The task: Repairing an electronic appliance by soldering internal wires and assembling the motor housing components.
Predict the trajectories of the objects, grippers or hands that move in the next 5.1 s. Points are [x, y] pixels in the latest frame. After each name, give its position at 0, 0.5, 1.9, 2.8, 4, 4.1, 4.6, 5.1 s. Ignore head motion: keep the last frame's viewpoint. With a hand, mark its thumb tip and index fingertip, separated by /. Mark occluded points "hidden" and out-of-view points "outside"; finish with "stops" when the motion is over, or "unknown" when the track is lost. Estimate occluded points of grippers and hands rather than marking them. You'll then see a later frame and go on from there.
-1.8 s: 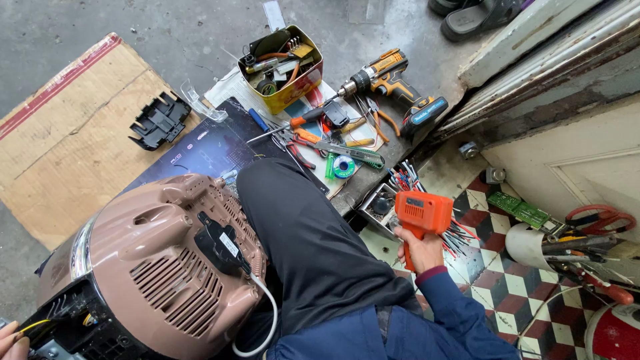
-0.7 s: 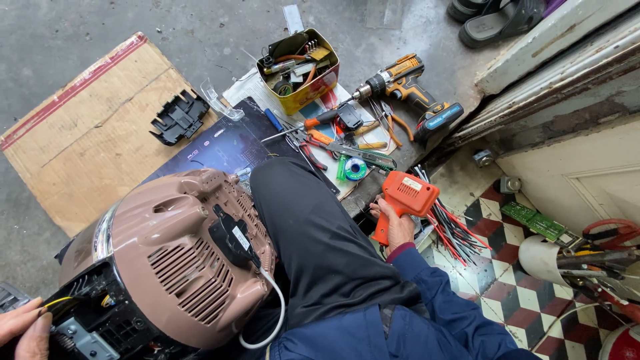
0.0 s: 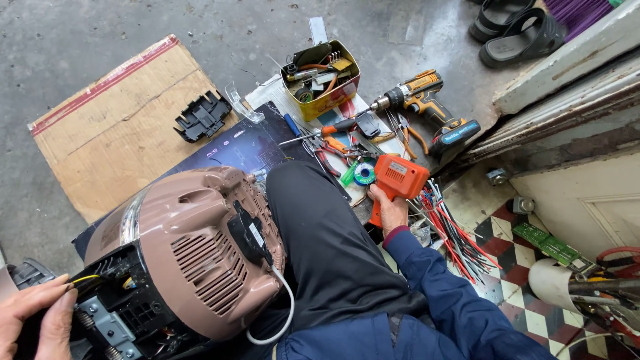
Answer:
orange soldering gun: [398, 179] [426, 204] [442, 232] [438, 229] [439, 229] [438, 229] [439, 230] [445, 232]
green utility knife: [370, 148] [385, 156] stops
right hand: [374, 186]/[379, 179] [399, 209]/[402, 204] [414, 236]/[412, 240] [413, 234]/[411, 236] [413, 234]/[412, 238] [413, 234]/[411, 237] [413, 234]/[411, 241] [416, 235]/[413, 243]

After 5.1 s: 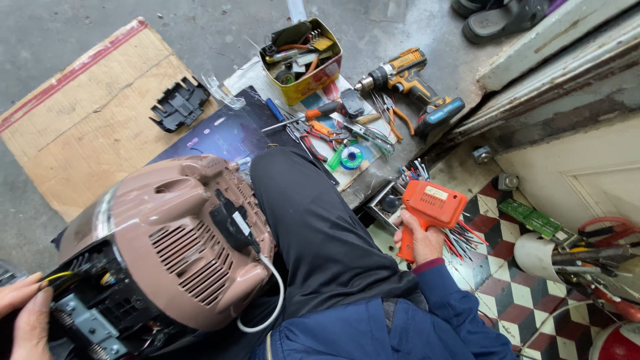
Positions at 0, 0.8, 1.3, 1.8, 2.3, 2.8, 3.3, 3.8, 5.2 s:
orange soldering gun: [430, 207] [199, 278] [109, 334] [129, 308] [126, 311] [137, 301] [138, 298] [131, 304] [136, 301]
pinkish-brown rice cooker: [158, 255] [56, 359] outside outside outside outside outside outside outside
yellow wire: [59, 275] [18, 310] [10, 312] [15, 312] [5, 319] [5, 325] outside outside [4, 323]
left hand: [28, 331]/[42, 285] [2, 322]/outside outside outside outside outside outside outside outside
right hand: [402, 211]/[399, 220] [170, 326]/[192, 339] outside [115, 353]/outside [110, 355]/outside [119, 347]/outside [121, 345]/outside [113, 351]/outside [117, 349]/outside

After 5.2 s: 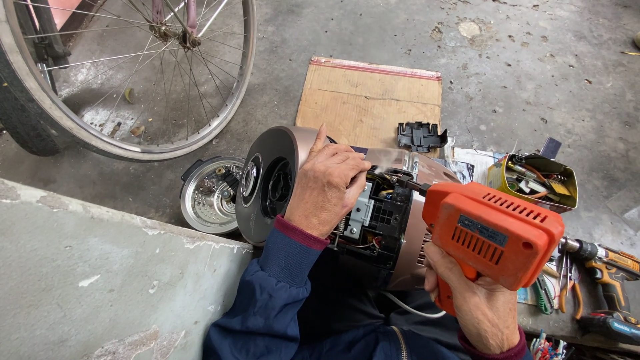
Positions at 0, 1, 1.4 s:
orange soldering gun: [488, 236] [522, 232] [517, 225]
right hand: [431, 244]/[431, 269] [461, 240]/[458, 223] [471, 235]/[454, 227]

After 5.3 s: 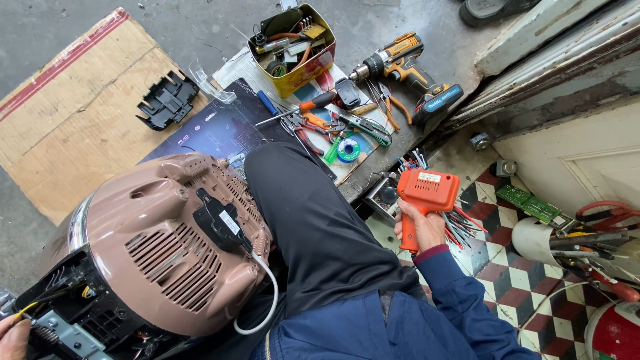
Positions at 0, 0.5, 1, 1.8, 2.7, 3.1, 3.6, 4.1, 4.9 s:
orange soldering gun: [426, 193] [428, 194] [430, 196] [116, 265] [114, 229] [134, 214] [162, 216] [188, 226] [147, 239]
yellow wire: hidden hidden hidden outside outside outside [4, 316] [26, 334] [3, 323]
right hand: [399, 203]/[401, 210] [401, 203]/[402, 208] [404, 204]/[400, 216] [109, 317]/[128, 301] [94, 299]/[100, 272] [111, 283]/[115, 274] [144, 283]/[155, 286] [170, 289]/[177, 286] [134, 298]/[130, 260]

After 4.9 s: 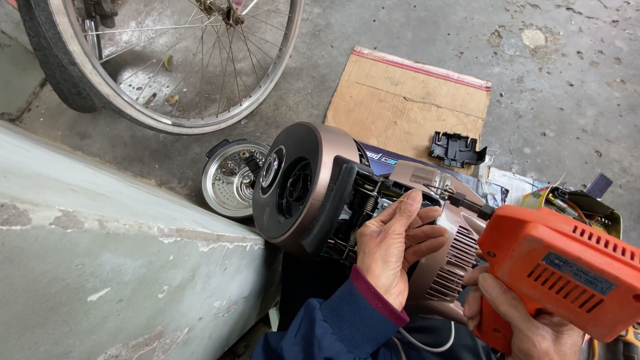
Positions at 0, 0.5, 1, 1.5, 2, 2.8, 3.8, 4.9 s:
orange soldering gun: [555, 273] [533, 223] [482, 181] [484, 181] [487, 184] [478, 187] [487, 182] [525, 275]
yellow wire: [412, 198] [409, 216] [406, 199] [409, 197] [410, 197] [411, 200] [402, 189] [398, 186]
left hand: [416, 195]/[423, 194] [393, 227]/[396, 210] [389, 202]/[391, 193] [397, 199]/[391, 196] [398, 196]/[391, 195] [403, 198]/[394, 193] [384, 187]/[383, 185] [384, 181]/[379, 184]
right hand: [485, 274]/[487, 250] [457, 228]/[450, 216] [431, 196]/[428, 173] [434, 195]/[429, 178] [435, 196]/[433, 179] [427, 197]/[427, 183] [431, 195]/[431, 181] [455, 281]/[511, 247]

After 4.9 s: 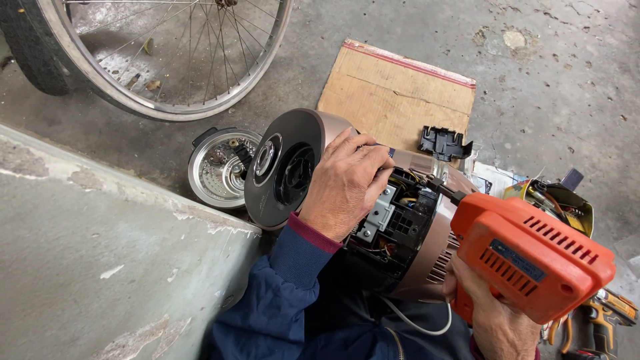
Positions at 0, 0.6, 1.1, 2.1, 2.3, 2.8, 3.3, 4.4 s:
orange soldering gun: [525, 256] [517, 252] [518, 252] [522, 253] [534, 255] [522, 252] [523, 252] outside
pinkish-brown rice cooker: [365, 203] [365, 202] [366, 203] [366, 202] [366, 203] [364, 200] [364, 201] [395, 209]
yellow wire: [404, 172] [403, 172] [404, 172] [404, 172] [406, 171] [402, 170] [402, 170] [372, 173]
left hand: [390, 167]/[385, 169] [389, 168]/[384, 169] [388, 168]/[385, 169] [387, 166]/[383, 170] [387, 166]/[383, 169] [387, 166]/[384, 167] [385, 167]/[382, 168] [362, 169]/[364, 161]
right hand: [458, 264]/[511, 230] [453, 258]/[487, 239] [453, 258]/[474, 253] [454, 254]/[449, 279] [458, 250]/[452, 278] [454, 264]/[494, 242] [454, 254]/[467, 255] outside

